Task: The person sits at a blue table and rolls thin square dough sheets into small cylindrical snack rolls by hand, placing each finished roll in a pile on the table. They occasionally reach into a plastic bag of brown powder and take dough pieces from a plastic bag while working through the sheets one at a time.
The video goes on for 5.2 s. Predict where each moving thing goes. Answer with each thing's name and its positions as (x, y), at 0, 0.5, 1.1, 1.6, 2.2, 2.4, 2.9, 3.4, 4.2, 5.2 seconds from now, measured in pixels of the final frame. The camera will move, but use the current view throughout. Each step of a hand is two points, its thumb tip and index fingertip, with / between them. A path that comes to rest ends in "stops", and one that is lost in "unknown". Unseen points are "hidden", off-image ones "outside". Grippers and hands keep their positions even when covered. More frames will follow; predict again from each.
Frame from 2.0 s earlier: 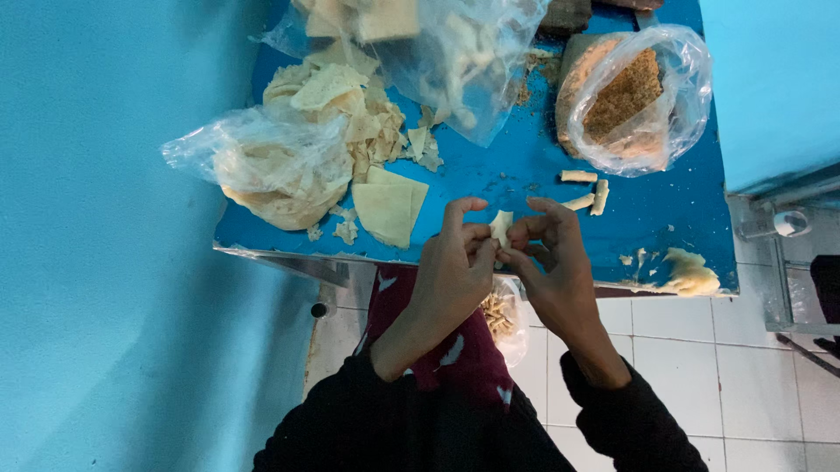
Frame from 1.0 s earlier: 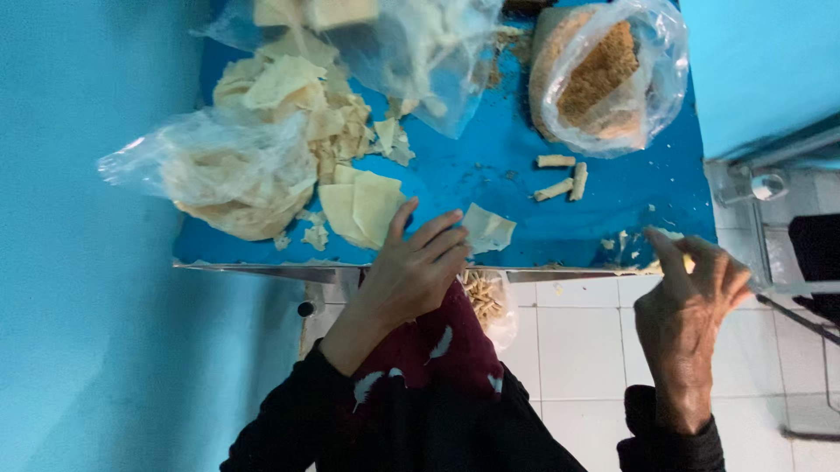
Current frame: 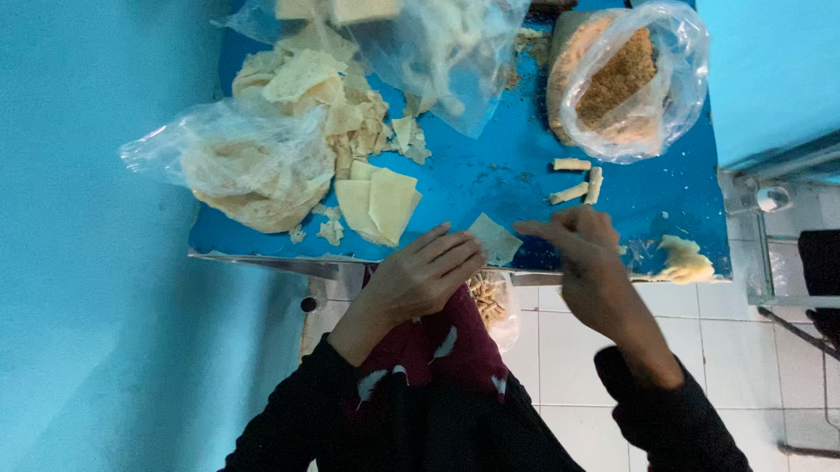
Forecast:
small torn dough scrap: hidden hidden hidden hidden hidden (445, 131) (466, 182) (480, 192) (477, 194) (379, 96)
left hand: (468, 273)/(484, 254) (469, 274)/(484, 255) (472, 279)/(491, 263) (474, 271)/(483, 255) (486, 269)/(489, 254) (440, 206)/(441, 184) (455, 175)/(451, 155) (465, 184)/(471, 173) (470, 209)/(479, 196) (358, 134)/(345, 100)
right hand: (571, 256)/(524, 232) (536, 231)/(506, 208) (544, 240)/(517, 207) (534, 256)/(524, 203) (423, 128)/(406, 95) (449, 137)/(450, 81) (472, 186)/(470, 121) (489, 193)/(500, 135) (492, 213)/(532, 157) (397, 83)/(400, 37)

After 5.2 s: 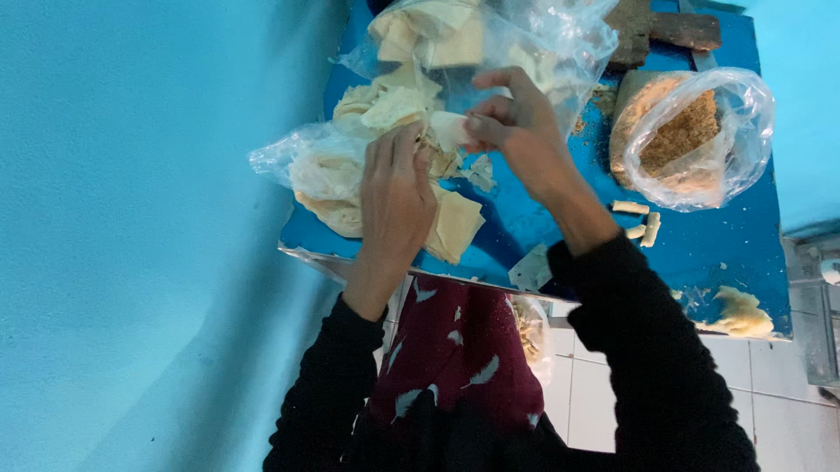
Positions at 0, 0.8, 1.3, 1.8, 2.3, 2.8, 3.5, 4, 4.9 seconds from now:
small torn dough scrap: (449, 130) (537, 257) (523, 272) (533, 279) (533, 282) (536, 284) (536, 284) (536, 284) hidden
left hand: (427, 160)/(421, 130) (520, 275)/(523, 249) (483, 263)/(492, 248) (516, 304)/(518, 294) (507, 303)/(514, 289) (507, 308)/(518, 287) (494, 286)/(504, 272) (508, 300)/(517, 285) (509, 277)/(500, 273)
right hand: (468, 120)/(476, 82) (555, 255)/(571, 207) (537, 269)/(551, 217) (546, 284)/(564, 230) (557, 288)/(569, 242) (675, 200)/(681, 191) (629, 156)/(635, 155) (704, 175)/(722, 154) (565, 292)/(571, 264)

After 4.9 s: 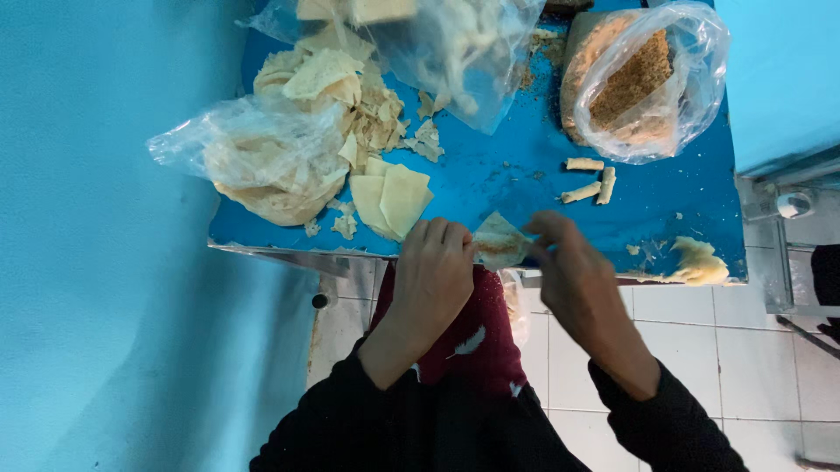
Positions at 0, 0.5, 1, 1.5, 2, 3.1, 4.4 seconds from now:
left hand: (473, 246)/(464, 244) (478, 252)/(476, 244) (477, 259)/(475, 240) (479, 269)/(480, 247) (475, 261)/(481, 243) (481, 266)/(483, 252) (483, 255)/(491, 243)
right hand: (530, 256)/(534, 227) (545, 254)/(542, 212) (548, 254)/(536, 213) (544, 256)/(532, 211) (544, 267)/(536, 209) (518, 277)/(515, 229) (505, 263)/(511, 230)

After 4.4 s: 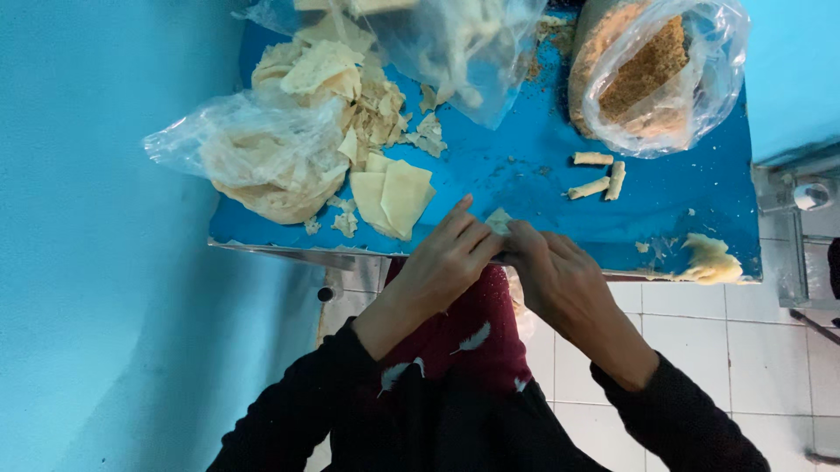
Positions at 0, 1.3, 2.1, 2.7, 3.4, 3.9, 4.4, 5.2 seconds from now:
thin translucent dough sheet: (500, 227) (503, 230) (502, 217) (497, 209) (607, 170) stops
pale square dough sheet: (406, 197) (406, 197) (406, 197) (427, 200) (450, 203) (514, 223) (516, 237) (516, 237)
left hand: (488, 252)/(496, 239) (484, 229)/(485, 225) (494, 249)/(491, 211) (439, 205)/(425, 164) (429, 201)/(425, 188) (484, 234)/(469, 209) (492, 268)/(493, 245) (494, 268)/(496, 248)
right hand: (511, 260)/(517, 226) (521, 238)/(513, 197) (532, 252)/(512, 207) (511, 219)/(516, 167) (459, 235)/(495, 167) (557, 220)/(572, 170) (688, 307)/(679, 270) (560, 230)/(527, 205)

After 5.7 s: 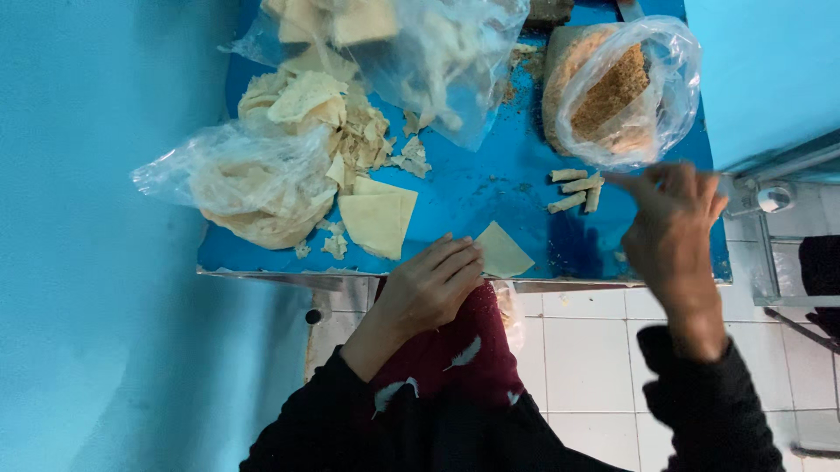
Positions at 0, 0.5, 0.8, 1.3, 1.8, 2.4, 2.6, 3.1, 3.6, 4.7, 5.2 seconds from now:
pale square dough sheet: (501, 252) (501, 252) (501, 252) (501, 252) (494, 248) (500, 250) (499, 249) (497, 245) (496, 240) (495, 231) (498, 247)
left hand: (479, 283)/(479, 262) (478, 281)/(478, 262) (479, 278)/(480, 257) (471, 252)/(458, 242) (468, 253)/(456, 248) (479, 251)/(470, 249) (475, 263)/(484, 249) (474, 272)/(489, 257) (483, 252)/(489, 236) (475, 256)/(476, 250) (476, 284)/(477, 244)
right hand: (653, 205)/(612, 185) (577, 77)/(573, 69) (567, 106)/(572, 106) (592, 137)/(615, 90) (528, 275)/(503, 246) (537, 260)/(536, 226) (530, 262)/(535, 221) (505, 288)/(518, 232) (509, 253)/(506, 195) (514, 242)/(509, 205) (530, 271)/(515, 241)

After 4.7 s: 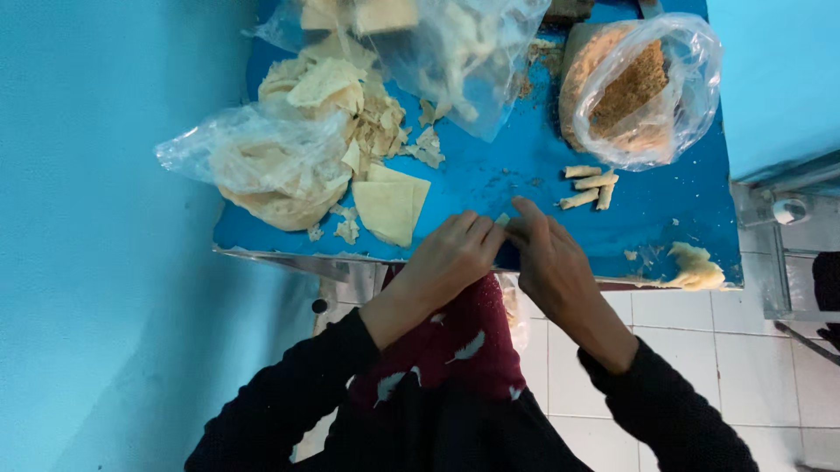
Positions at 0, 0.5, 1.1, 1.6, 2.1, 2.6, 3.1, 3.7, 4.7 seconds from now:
pale square dough sheet: (504, 226) (506, 241) (493, 226) (578, 189) stops
layered pale dough sheets: (383, 211) (383, 211) (391, 211) (399, 210) (425, 188) (460, 203) (459, 221) (456, 227) (465, 236)
left hand: (483, 251)/(484, 245) (482, 278)/(485, 239) (412, 210)/(398, 172) (388, 183)/(384, 180) (424, 197)/(424, 173) (453, 216)/(468, 192) (454, 217)/(460, 202) (448, 217)/(450, 195) (464, 226)/(466, 223)
right hand: (522, 238)/(519, 200) (537, 268)/(524, 236) (501, 233)/(512, 188) (509, 242)/(505, 209) (431, 214)/(460, 161) (472, 220)/(501, 174) (478, 229)/(505, 185) (487, 232)/(499, 194) (482, 245)/(507, 197)

